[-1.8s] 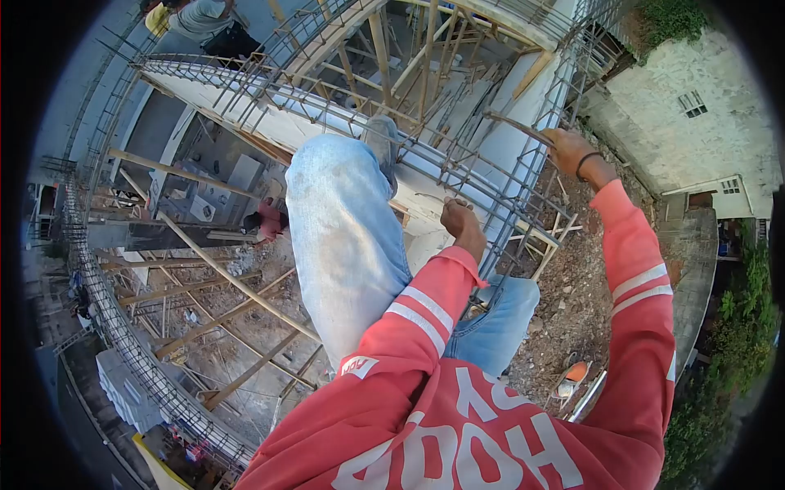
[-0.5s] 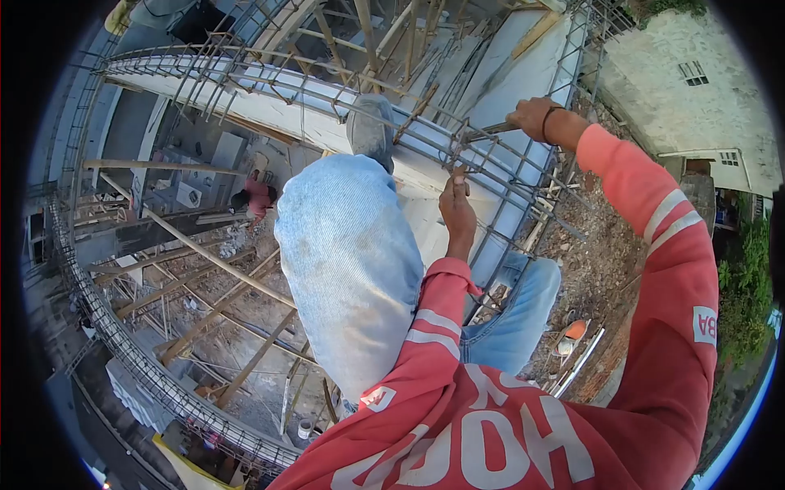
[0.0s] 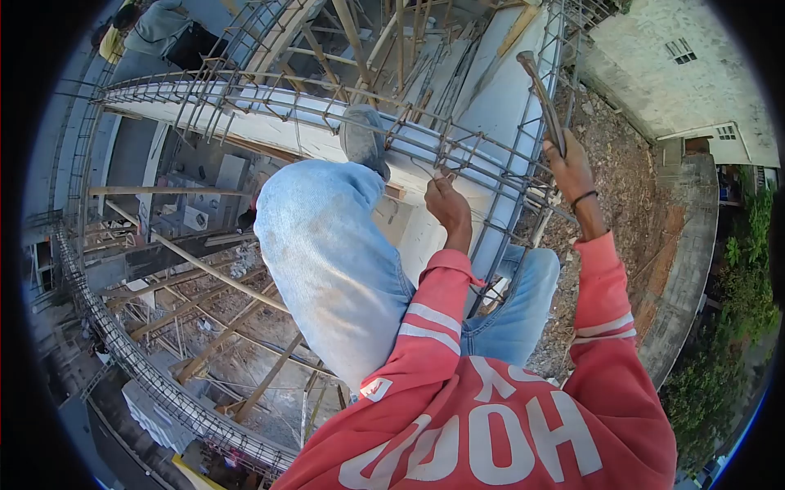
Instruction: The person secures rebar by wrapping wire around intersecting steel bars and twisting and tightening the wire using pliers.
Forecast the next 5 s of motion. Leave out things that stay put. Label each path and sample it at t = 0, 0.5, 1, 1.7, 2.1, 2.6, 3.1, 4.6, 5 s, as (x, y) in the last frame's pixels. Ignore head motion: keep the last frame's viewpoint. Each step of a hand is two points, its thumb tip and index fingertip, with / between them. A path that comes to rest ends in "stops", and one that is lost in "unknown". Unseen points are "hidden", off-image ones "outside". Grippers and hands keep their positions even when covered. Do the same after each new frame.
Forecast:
steel pliers: (546, 105) (424, 241) (448, 200) (450, 239) (509, 103) (483, 124) (480, 124) (445, 203) (424, 208)
thin tie wire: (432, 171) (371, 123) (332, 131) (364, 141) (440, 168) (442, 162) (443, 158) (391, 146) (403, 152)
left hand: (433, 173)/(445, 170) (255, 6)/(320, 82) (223, 66)/(262, 92) (258, 92)/(302, 117) (472, 188)/(466, 185) (475, 179)/(478, 195) (475, 179)/(478, 196) (284, 33)/(335, 74) (307, 48)/(350, 80)
right hand: (546, 146)/(551, 140) (438, 268)/(437, 264) (443, 226)/(440, 230) (468, 272)/(466, 257) (549, 106)/(526, 94) (516, 120)/(498, 116) (513, 112)/(491, 110) (445, 236)/(445, 227) (445, 236)/(442, 229)

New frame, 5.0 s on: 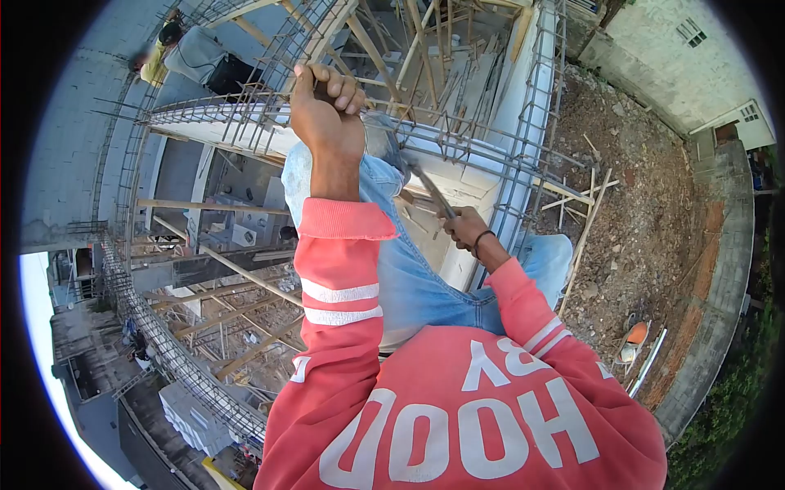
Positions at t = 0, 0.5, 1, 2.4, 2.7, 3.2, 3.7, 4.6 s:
steel pliers: (432, 191) (454, 188) (494, 164) (473, 121) (474, 100) (466, 93) (465, 91) (546, 99)
thin tie wire: (365, 116) (364, 114) (424, 144) (448, 148) (446, 146) (448, 146) (448, 148) (443, 163)
left hand: (300, 64)/(324, 77) (290, 70)/(315, 82) (424, 149)/(444, 164) (477, 166)/(481, 176) (474, 161)/(479, 173) (477, 166)/(481, 176) (477, 164)/(481, 176) (451, 166)/(467, 178)
right hand: (453, 214)/(450, 210) (451, 216)/(452, 209) (516, 198)/(507, 166) (501, 105)/(479, 104) (504, 91)/(484, 89) (496, 94)/(472, 94) (499, 92)/(474, 89) (535, 141)/(537, 130)

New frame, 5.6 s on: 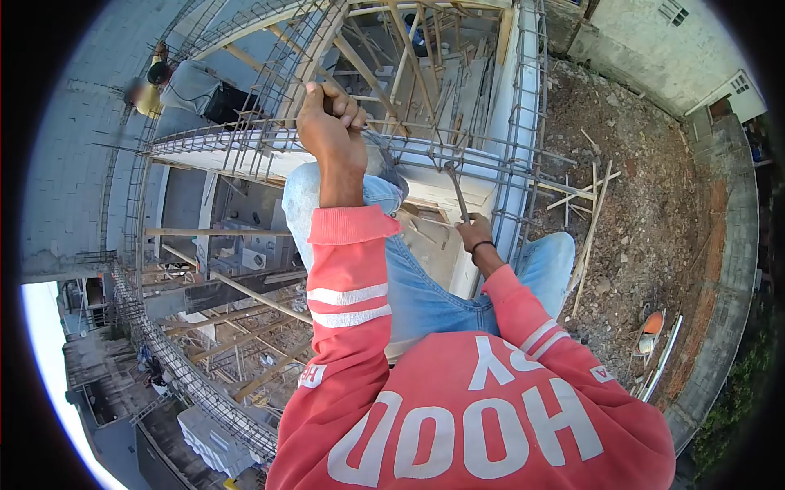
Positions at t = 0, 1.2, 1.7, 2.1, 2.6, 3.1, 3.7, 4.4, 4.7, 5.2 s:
steel pliers: (459, 196) (452, 196) (512, 159) (464, 93) (462, 114) (480, 121) (461, 226) (451, 175) (439, 162) (423, 178)
thin tie wire: (380, 132) (423, 152) (435, 168) (442, 160) (442, 162) (443, 162) (436, 135) (435, 135) (432, 133) (373, 86)
left hand: (309, 84)/(333, 92) (404, 134)/(406, 134) (427, 175)/(442, 185) (464, 172)/(465, 172) (458, 172)/(459, 170) (458, 174)/(461, 172) (430, 141)/(424, 150) (429, 141)/(423, 142) (420, 137)/(419, 140) (370, 87)/(366, 91)
right hand: (457, 224)/(459, 222) (447, 225)/(454, 222) (545, 195)/(537, 169) (496, 93)/(478, 91) (486, 98)/(467, 101) (507, 112)/(490, 109) (457, 246)/(460, 241) (443, 191)/(446, 192) (417, 177)/(422, 182) (390, 185)/(400, 188)

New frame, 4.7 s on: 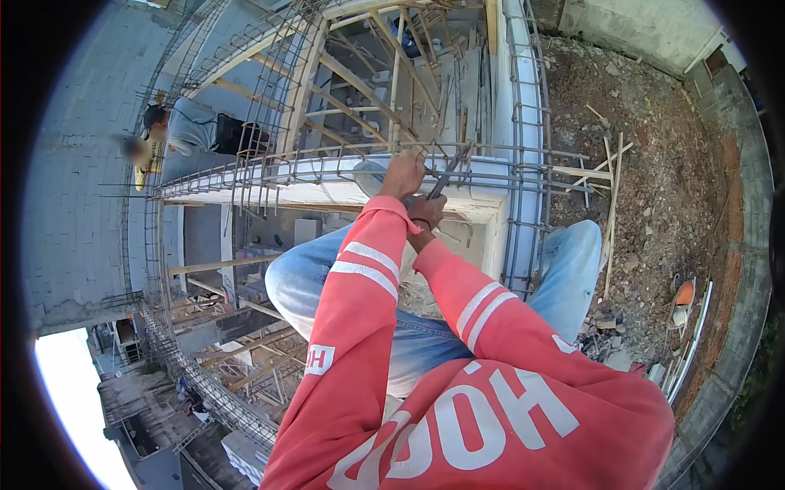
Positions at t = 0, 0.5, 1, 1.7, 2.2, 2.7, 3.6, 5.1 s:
steel pliers: (445, 176) (431, 196) (432, 195) (464, 220) (524, 142) (464, 161) (464, 166) (469, 159)
thin tie wire: (432, 149) (360, 111) (389, 136) (386, 134) (383, 129) (374, 132) (427, 322) (453, 340)
left hand: (420, 156)/(419, 159) (356, 113)/(354, 118) (385, 134)/(386, 136) (383, 133)/(383, 137) (382, 132)/(381, 138) (375, 135)/(380, 141) (418, 314)/(430, 340) (446, 323)/(459, 345)
right hand: (424, 196)/(431, 200) (398, 208)/(409, 209) (401, 203)/(419, 205) (461, 245)/(461, 235) (537, 185)/(537, 162) (482, 188)/(488, 168) (463, 165)/(484, 149) (472, 177)/(484, 161)

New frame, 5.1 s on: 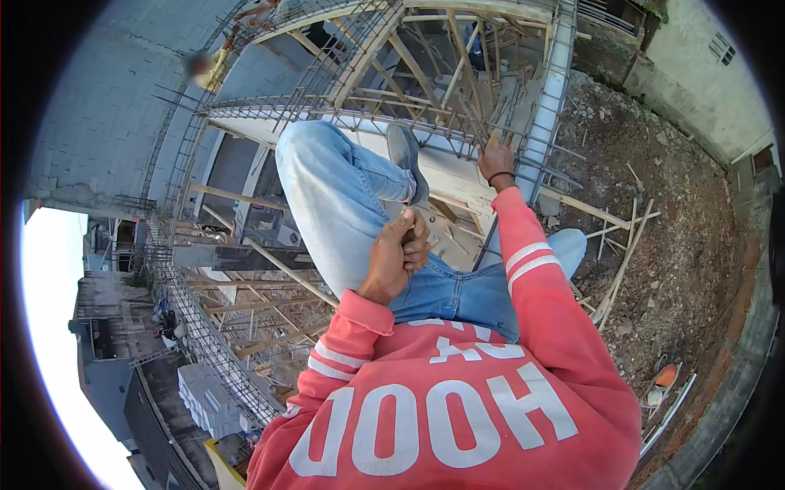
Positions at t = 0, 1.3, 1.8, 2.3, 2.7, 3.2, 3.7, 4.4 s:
steel pliers: (480, 132) (459, 151) (461, 154) (462, 150) (474, 151) (466, 149) (457, 154) (465, 187)
thin tie wire: (410, 227) (378, 52) (365, 61) (368, 59) (379, 59) (375, 63) (374, 77) (385, 91)
left hand: (408, 208)/(413, 233) (352, 4)/(359, 11) (336, 13)/(345, 19) (342, 9)/(352, 17) (355, 10)/(365, 17) (354, 9)/(364, 16) (348, 8)/(358, 17) (355, 8)/(367, 17)
right hand: (478, 147)/(491, 137) (447, 170)/(453, 168) (442, 166)/(447, 168) (444, 171)/(446, 175) (454, 166)/(456, 169) (457, 165)/(458, 167) (442, 167)/(445, 163) (457, 207)/(464, 204)

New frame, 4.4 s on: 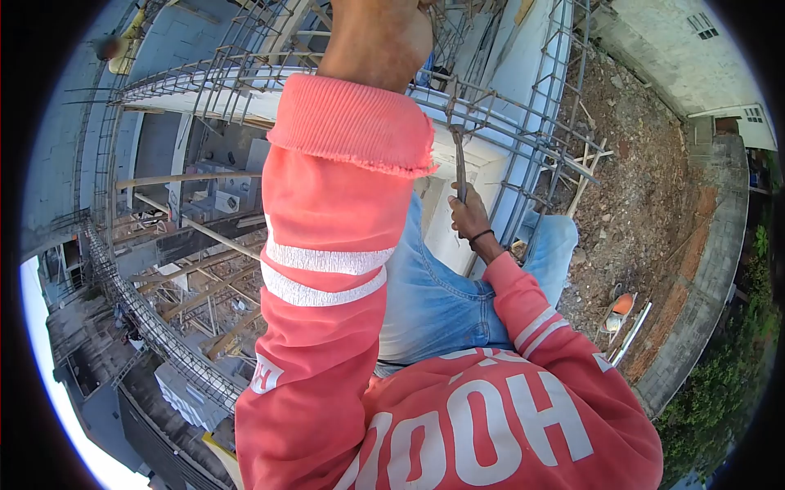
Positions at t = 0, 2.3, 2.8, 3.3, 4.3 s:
steel pliers: (461, 169) (496, 88) (487, 71) (483, 49) (432, 200)
thin tie wire: (439, 88) hidden hidden hidden (374, 39)
right hand: (453, 195)/(458, 188) (529, 75)/(504, 76) (519, 68)/(495, 65) (526, 60)/(503, 52) (450, 235)/(450, 220)

